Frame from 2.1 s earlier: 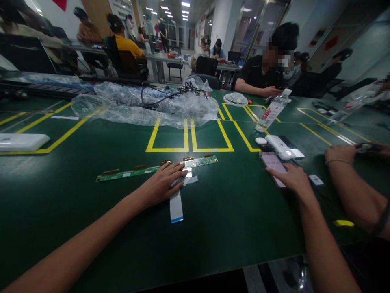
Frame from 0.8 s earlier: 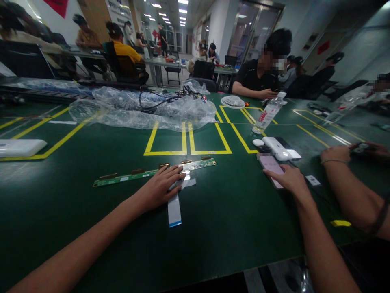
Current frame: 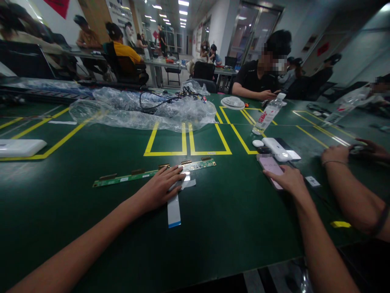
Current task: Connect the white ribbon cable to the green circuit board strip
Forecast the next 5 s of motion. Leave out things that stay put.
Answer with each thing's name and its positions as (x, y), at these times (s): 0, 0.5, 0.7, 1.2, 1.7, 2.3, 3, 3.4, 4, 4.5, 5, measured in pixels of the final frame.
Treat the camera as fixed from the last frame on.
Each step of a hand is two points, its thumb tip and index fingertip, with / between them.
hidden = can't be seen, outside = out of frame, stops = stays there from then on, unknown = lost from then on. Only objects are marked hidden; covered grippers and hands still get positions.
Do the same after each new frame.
smartphone with pink screen: (272, 172) (273, 168) (276, 162) (278, 161) (276, 167) (276, 172) stops
right hand: (265, 169)/(279, 166) (263, 169)/(282, 162) (266, 168)/(286, 156) (269, 167)/(290, 153) (268, 169)/(280, 165) (268, 170)/(281, 168) (196, 165)/(192, 158) (196, 176)/(188, 169) (195, 180)/(187, 174) (195, 179)/(188, 175) (197, 172)/(194, 170)

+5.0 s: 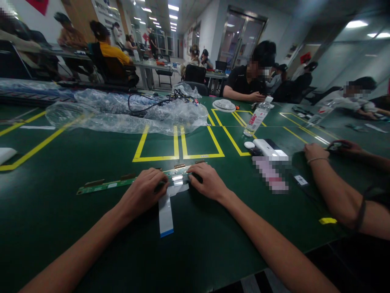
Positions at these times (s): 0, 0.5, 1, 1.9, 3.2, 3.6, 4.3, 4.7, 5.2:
green circuit board strip: (143, 179) (144, 178) (144, 178) (147, 177) (44, 181) outside outside (27, 179) (141, 177)
white ribbon cable: (166, 209) (165, 208) (163, 208) (163, 210) (102, 171) (81, 170) (159, 207) (159, 210) (157, 218)
left hand: (166, 183)/(166, 183) (170, 188)/(163, 194) (166, 188)/(174, 180) (170, 193)/(179, 179) (99, 164)/(101, 155) (94, 167)/(93, 158) (132, 165)/(132, 159) (101, 161)/(83, 162) (165, 200)/(171, 181)
right hand: (190, 177)/(186, 174) (226, 152)/(226, 154) (189, 179)/(182, 174) (188, 186)/(180, 179) (194, 174)/(187, 170) (192, 175)/(186, 172) (178, 198)/(167, 187) (177, 201)/(168, 188) (175, 204)/(168, 185)

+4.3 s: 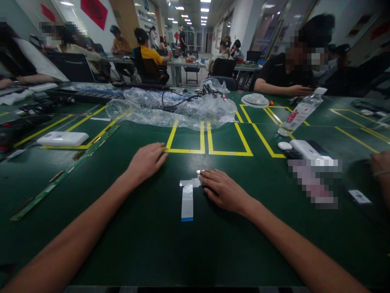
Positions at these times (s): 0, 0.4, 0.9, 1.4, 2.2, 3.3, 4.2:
green circuit board strip: (78, 161) (99, 157) (179, 166) (178, 166) (91, 150) (89, 153) (179, 167)
white ribbon cable: (188, 196) (188, 199) (186, 206) (185, 203) hidden (190, 195) (187, 202)
left hand: (166, 155)/(165, 150) (143, 149)/(130, 148) (194, 191)/(198, 174) (193, 188)/(199, 173) unknown

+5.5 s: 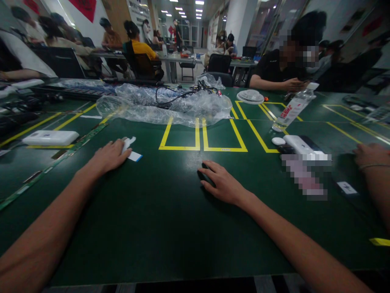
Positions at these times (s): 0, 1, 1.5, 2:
green circuit board strip: (70, 153) (72, 154) (169, 162) (169, 164)
white ribbon cable: (131, 152) (185, 193) (184, 195) (182, 198)
left hand: (136, 147)/(131, 144) (104, 141)/(100, 153) (186, 180)/(188, 163) (187, 186)/(195, 169)
right hand: (203, 183)/(198, 170) (200, 190)/(195, 171) (199, 192)/(194, 171) (196, 193)/(192, 171)

